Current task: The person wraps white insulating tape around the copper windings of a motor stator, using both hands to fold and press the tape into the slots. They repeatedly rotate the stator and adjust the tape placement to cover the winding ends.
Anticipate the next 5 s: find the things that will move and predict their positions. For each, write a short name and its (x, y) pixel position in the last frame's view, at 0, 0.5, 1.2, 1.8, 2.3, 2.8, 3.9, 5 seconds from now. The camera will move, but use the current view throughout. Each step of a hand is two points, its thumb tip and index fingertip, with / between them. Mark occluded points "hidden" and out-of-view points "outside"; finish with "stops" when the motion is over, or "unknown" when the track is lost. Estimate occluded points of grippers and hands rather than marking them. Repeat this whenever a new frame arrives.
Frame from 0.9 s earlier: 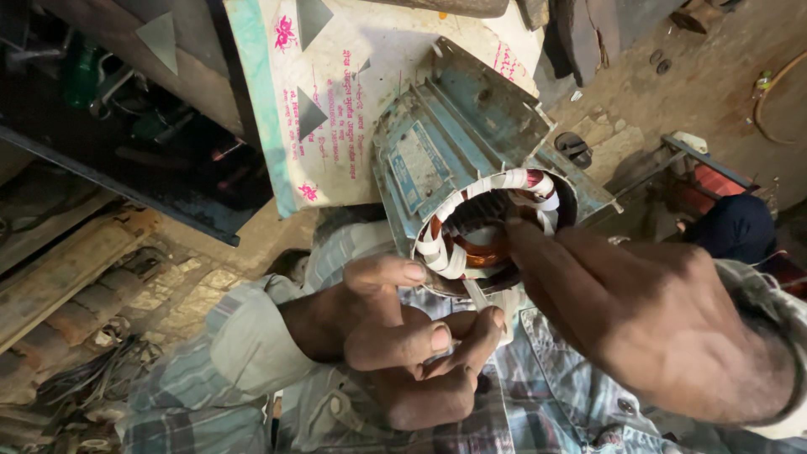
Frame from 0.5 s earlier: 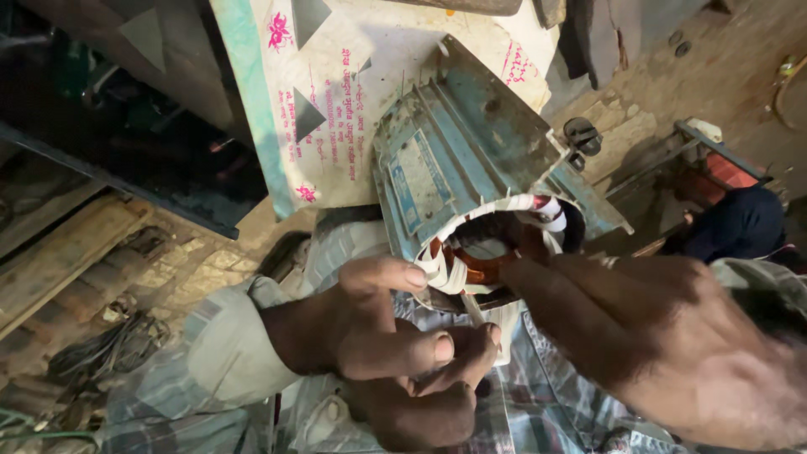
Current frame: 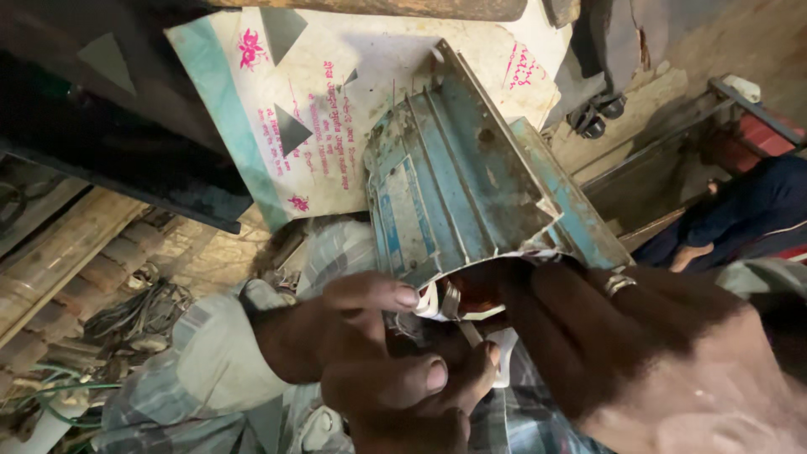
blue-grey finned motor stator: (469, 202) (470, 198) (479, 190) (455, 209) (452, 200) (447, 212) (502, 227) (492, 263)
white insulating tape strip: (494, 351) (486, 356) (490, 328) (488, 345) (497, 315) (493, 312) (470, 350) (491, 289)
left hand: (499, 336)/(466, 408) (474, 345)/(460, 429) (478, 322)/(479, 362) (484, 303)/(437, 309) (473, 276)/(474, 299) (477, 299)/(461, 297) (465, 271)/(481, 265) (507, 310)/(479, 303)
right hand: (555, 329)/(524, 288) (537, 307)/(505, 276) (520, 273)/(499, 254) (478, 245)/(490, 240) (491, 242)/(486, 220) (479, 242)/(475, 220) outside (514, 359)/(541, 363)

